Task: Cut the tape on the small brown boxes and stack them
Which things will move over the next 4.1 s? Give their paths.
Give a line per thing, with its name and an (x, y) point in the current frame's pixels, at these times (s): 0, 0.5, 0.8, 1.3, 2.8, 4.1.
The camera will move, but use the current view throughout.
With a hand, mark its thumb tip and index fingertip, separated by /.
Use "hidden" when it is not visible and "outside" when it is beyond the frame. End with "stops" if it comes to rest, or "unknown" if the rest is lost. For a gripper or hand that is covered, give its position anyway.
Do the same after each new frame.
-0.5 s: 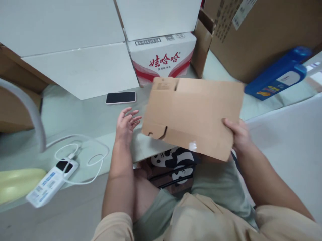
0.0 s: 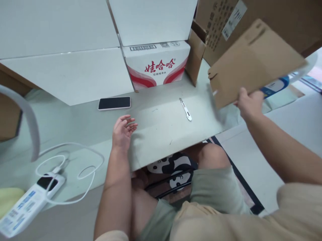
small brown cardboard box: (200, 84) (204, 60) stops
small brown cardboard box: (9, 115) (9, 115) (9, 115) (9, 115) (162, 127) (167, 126)
left hand: (127, 120)/(127, 117) (127, 117)/(128, 115) (111, 123)/(114, 119) (44, 153)/(55, 147) (108, 131)/(128, 116) (129, 126)/(124, 129)

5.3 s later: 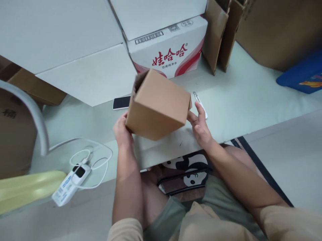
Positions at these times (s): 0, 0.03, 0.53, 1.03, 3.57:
small brown cardboard box: (158, 105) (158, 104) (179, 109) (166, 124) (170, 118)
white utility knife: (200, 104) (200, 104) (201, 104) (201, 103) (233, 119)
right hand: (193, 127)/(191, 104) (192, 129)/(190, 105) (198, 120)/(190, 110) (198, 111)/(196, 106) (214, 134)/(211, 138)

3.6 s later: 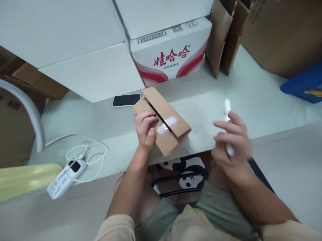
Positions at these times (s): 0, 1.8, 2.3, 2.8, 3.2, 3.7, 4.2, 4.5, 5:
small brown cardboard box: (162, 121) (167, 121) (163, 125) (158, 116) (167, 119) outside (253, 29) (253, 29) hidden
white utility knife: (228, 126) (198, 126) stops
right hand: (209, 139)/(206, 143) (208, 116)/(205, 122) (208, 114)/(201, 118) (193, 117)/(193, 121) (194, 129)/(196, 132) outside (223, 83)/(226, 80) (176, 115)/(174, 113) (76, 111)/(64, 107)

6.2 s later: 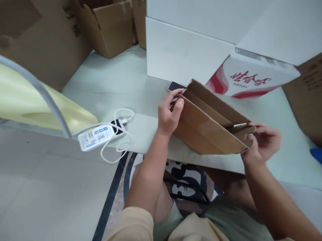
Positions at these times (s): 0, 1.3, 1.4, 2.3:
small brown cardboard box: (211, 120) (215, 122) (215, 119) (243, 119)
left hand: (180, 99)/(182, 91) (210, 103)/(206, 99) (199, 98)/(197, 95) (211, 119)/(209, 121)
right hand: (248, 134)/(251, 132) (259, 141)/(260, 131) (260, 142)/(256, 129) (257, 146)/(260, 133)

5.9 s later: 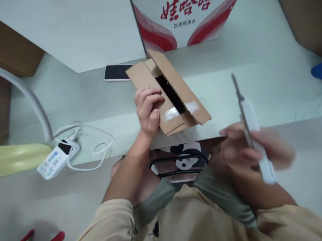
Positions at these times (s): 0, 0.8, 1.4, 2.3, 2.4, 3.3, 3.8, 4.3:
small brown cardboard box: (170, 92) (151, 82) (157, 82) (174, 110) (168, 102) (185, 92) outside outside
left hand: (156, 109)/(161, 101) (115, 102)/(121, 94) (119, 94)/(121, 101) (138, 106)/(132, 102) unknown

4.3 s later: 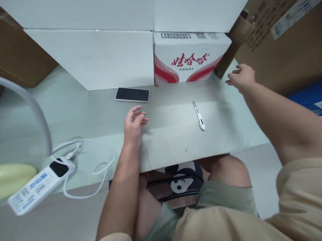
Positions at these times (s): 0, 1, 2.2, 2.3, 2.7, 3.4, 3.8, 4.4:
small brown cardboard box: (25, 57) (25, 57) (172, 127) (175, 125) (178, 125) (169, 128) (163, 129) (172, 107)
left hand: (143, 114)/(141, 107) (45, 139)/(54, 135) (58, 143)/(83, 129) (87, 137)/(103, 125) (129, 125)/(152, 118) (168, 116)/(161, 107) (153, 116)/(157, 112) (152, 110)/(161, 115)
right hand: (228, 77)/(233, 69) (27, 85)/(8, 80) (173, 139)/(165, 142) (184, 136)/(175, 134) (194, 121)/(205, 114) (221, 122)/(214, 122) (222, 123)/(218, 116) (203, 138)/(205, 117)

